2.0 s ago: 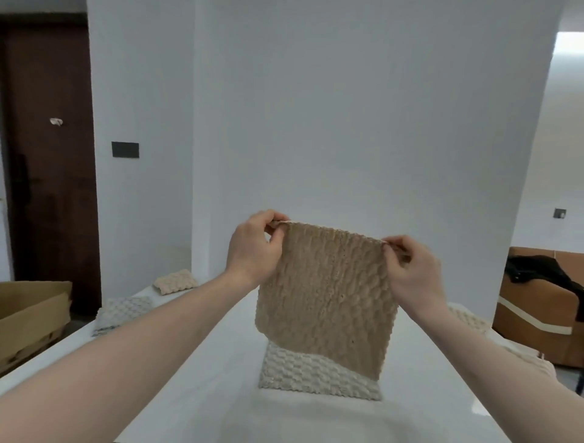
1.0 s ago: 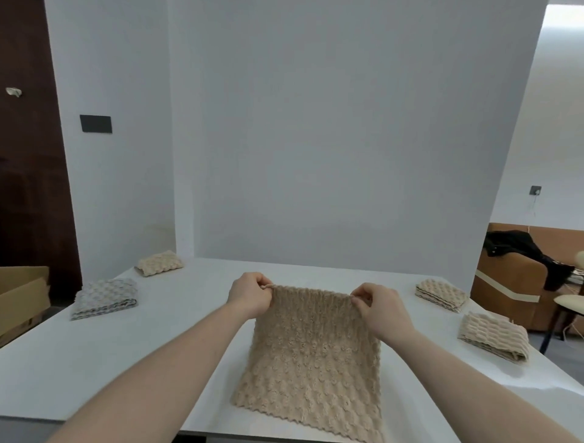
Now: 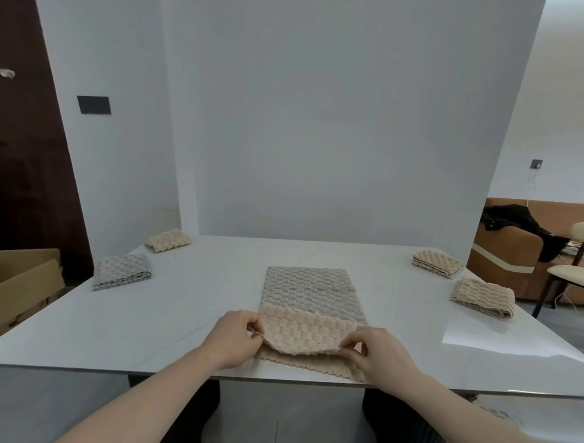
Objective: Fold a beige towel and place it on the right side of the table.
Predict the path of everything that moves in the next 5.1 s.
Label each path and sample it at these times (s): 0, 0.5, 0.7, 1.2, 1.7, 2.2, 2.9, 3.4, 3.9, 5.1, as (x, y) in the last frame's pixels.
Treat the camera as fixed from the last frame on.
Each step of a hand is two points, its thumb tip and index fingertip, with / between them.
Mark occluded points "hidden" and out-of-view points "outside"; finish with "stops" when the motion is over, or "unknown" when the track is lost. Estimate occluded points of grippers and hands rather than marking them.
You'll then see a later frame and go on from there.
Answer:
beige textured towel: (308, 336) (319, 343) (325, 344) (319, 344) (323, 342) (311, 335) (288, 338) (296, 334) (292, 335) (317, 311)
left hand: (257, 338)/(262, 339) (290, 336)/(292, 330) (321, 345)/(322, 320) (340, 355)/(327, 321) (282, 324)/(272, 302) (275, 328)/(266, 310) (267, 320)/(269, 316) (280, 334)/(272, 336) (266, 328)/(262, 333) (291, 296)/(284, 294)
right hand: (340, 349)/(341, 350) (355, 341)/(357, 344) (366, 338)/(382, 325) (363, 337)/(374, 332) (375, 335)/(381, 339) (353, 291)/(365, 287) (290, 318)/(292, 304) (319, 332)/(318, 323) (314, 336)/(316, 321) (341, 288)/(337, 287)

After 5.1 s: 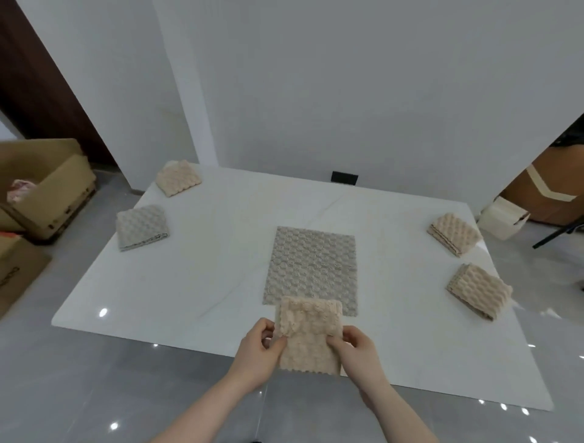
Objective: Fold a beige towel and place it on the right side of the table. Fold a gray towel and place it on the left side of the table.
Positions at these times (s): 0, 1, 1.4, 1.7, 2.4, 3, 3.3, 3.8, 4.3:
beige textured towel: (309, 334) (438, 351) (467, 355) (490, 353) (488, 348) stops
gray textured towel: (313, 266) (313, 266) (313, 266) (313, 266) (313, 266) (313, 266) (317, 275) (314, 309) (304, 310)
left hand: (285, 342)/(280, 339) (431, 351)/(421, 340) (464, 360)/(453, 350) (494, 372)/(478, 360) (427, 358)/(420, 346) (293, 316)/(289, 302) (283, 325)/(284, 307) (259, 355)/(267, 354) (242, 342)/(251, 335)
right hand: (330, 343)/(327, 338) (472, 361)/(467, 352) (502, 361)/(497, 353) (520, 345)/(509, 338) (491, 326)/(473, 301) (363, 317)/(354, 293) (357, 332)/(353, 315) (352, 355)/(350, 354) (321, 351)/(314, 346)

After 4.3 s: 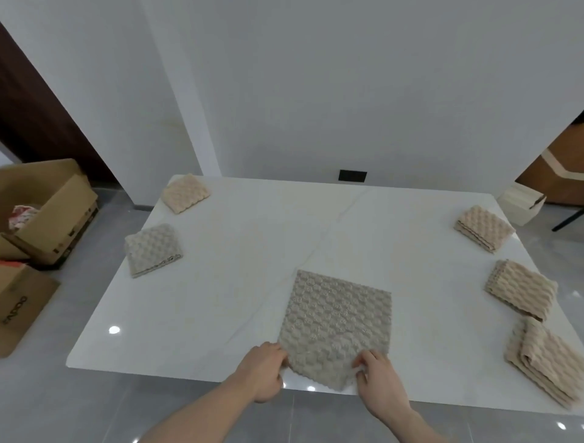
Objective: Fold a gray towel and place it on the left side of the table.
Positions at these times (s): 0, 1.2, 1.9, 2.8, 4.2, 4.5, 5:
gray textured towel: (336, 327) (337, 320) (334, 350) (331, 314) (333, 315) (329, 314) (310, 316)
left hand: (275, 371)/(283, 362) (286, 357)/(292, 353) (291, 408)/(272, 409) (296, 320)/(290, 296) (289, 339)/(283, 314) (284, 338)/(280, 314) (279, 339)/(280, 318)
right hand: (363, 374)/(355, 369) (375, 359)/(379, 374) (395, 383)/(392, 391) (374, 317)/(386, 308) (377, 335)/(390, 321) (366, 323)/(375, 309) (298, 329)/(299, 312)

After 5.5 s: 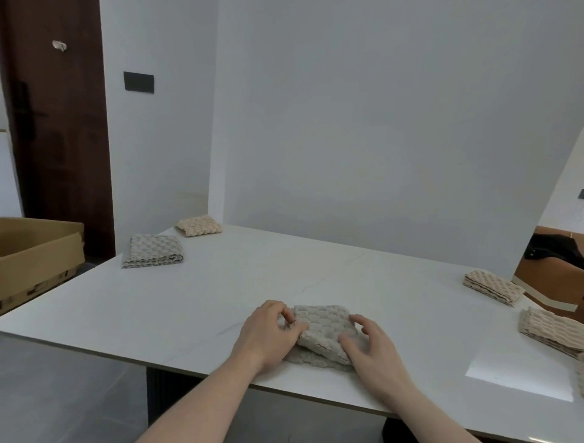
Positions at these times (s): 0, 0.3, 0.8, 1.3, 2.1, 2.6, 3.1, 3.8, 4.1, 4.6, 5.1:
gray textured towel: (321, 334) (316, 335) (316, 335) (317, 336) (320, 338) (337, 317) (261, 278) (133, 269) (115, 271) (96, 299) (100, 312)
left hand: (306, 321)/(294, 325) (294, 331)/(294, 319) (299, 334)/(294, 306) (302, 316)/(284, 315) (297, 331)/(288, 317) (318, 317)/(330, 297) (224, 273)/(239, 249) (66, 237)/(97, 247) (58, 247)/(85, 240) (32, 280)/(44, 280) (45, 288)/(45, 297)
right hand: (343, 335)/(347, 316) (332, 343)/(338, 316) (331, 344)/(340, 316) (347, 333)/(351, 337) (345, 337)/(353, 332) (366, 296)/(368, 287) (297, 237)/(293, 226) (159, 237)/(162, 234) (141, 242)/(143, 240) (116, 272)/(140, 275) (122, 283)/(149, 282)

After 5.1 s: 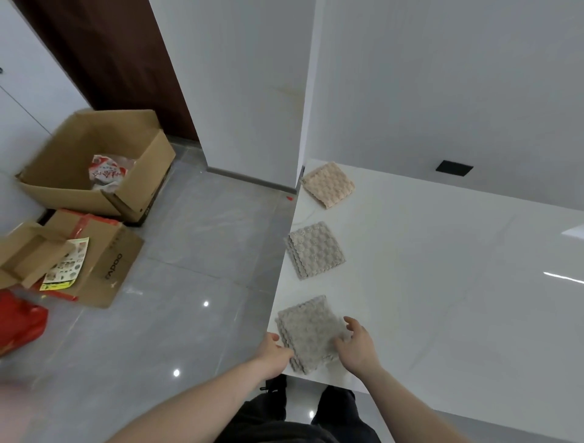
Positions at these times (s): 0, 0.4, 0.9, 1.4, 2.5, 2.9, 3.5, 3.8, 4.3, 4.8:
gray textured towel: (311, 333) (307, 326) (304, 327) (302, 334) stops
left hand: (291, 351)/(277, 336) (291, 330)/(283, 311) (285, 344)/(276, 328) (282, 347)/(291, 315) (291, 273)/(290, 258) (300, 246)/(293, 227) (310, 244)/(303, 243) (304, 248)/(293, 241) (303, 275)/(313, 247) (306, 284)/(313, 256)
right hand: (339, 338)/(346, 318) (331, 341)/(337, 325) (321, 351)/(331, 334) (315, 358)/(322, 321) (331, 315)/(338, 296) (333, 276)/(347, 270) (336, 255)/(339, 256) (340, 257)/(350, 245) (336, 274)/(337, 250) (338, 298)/(335, 270)

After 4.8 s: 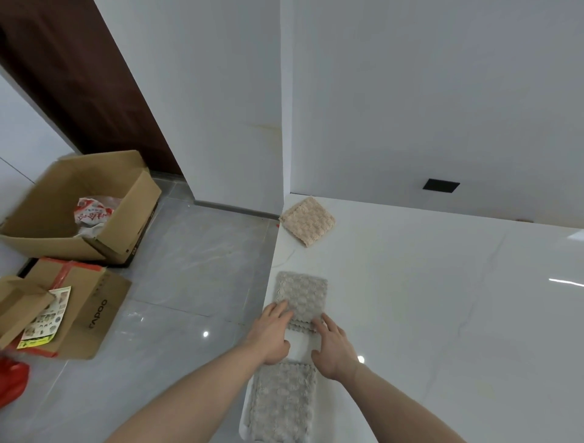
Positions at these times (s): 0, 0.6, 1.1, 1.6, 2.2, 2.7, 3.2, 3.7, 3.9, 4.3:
beige folded towel: (308, 221) (308, 221) (308, 221) (304, 219) (302, 226) (302, 231) stops
left hand: (283, 338)/(291, 305) (280, 301)/(282, 279) (281, 267)/(285, 264) (294, 241)/(297, 227) (286, 232)/(292, 218) (287, 238)/(297, 218) (294, 221)/(299, 208) (290, 212)/(289, 210) (301, 232)/(309, 218) (299, 241)/(306, 223)
right hand: (319, 352)/(316, 318) (317, 317)/(320, 291) (316, 280)/(320, 265) (320, 221)/(330, 206) (313, 224)/(318, 223) (306, 238)/(313, 217) (305, 240)/(318, 225) stops

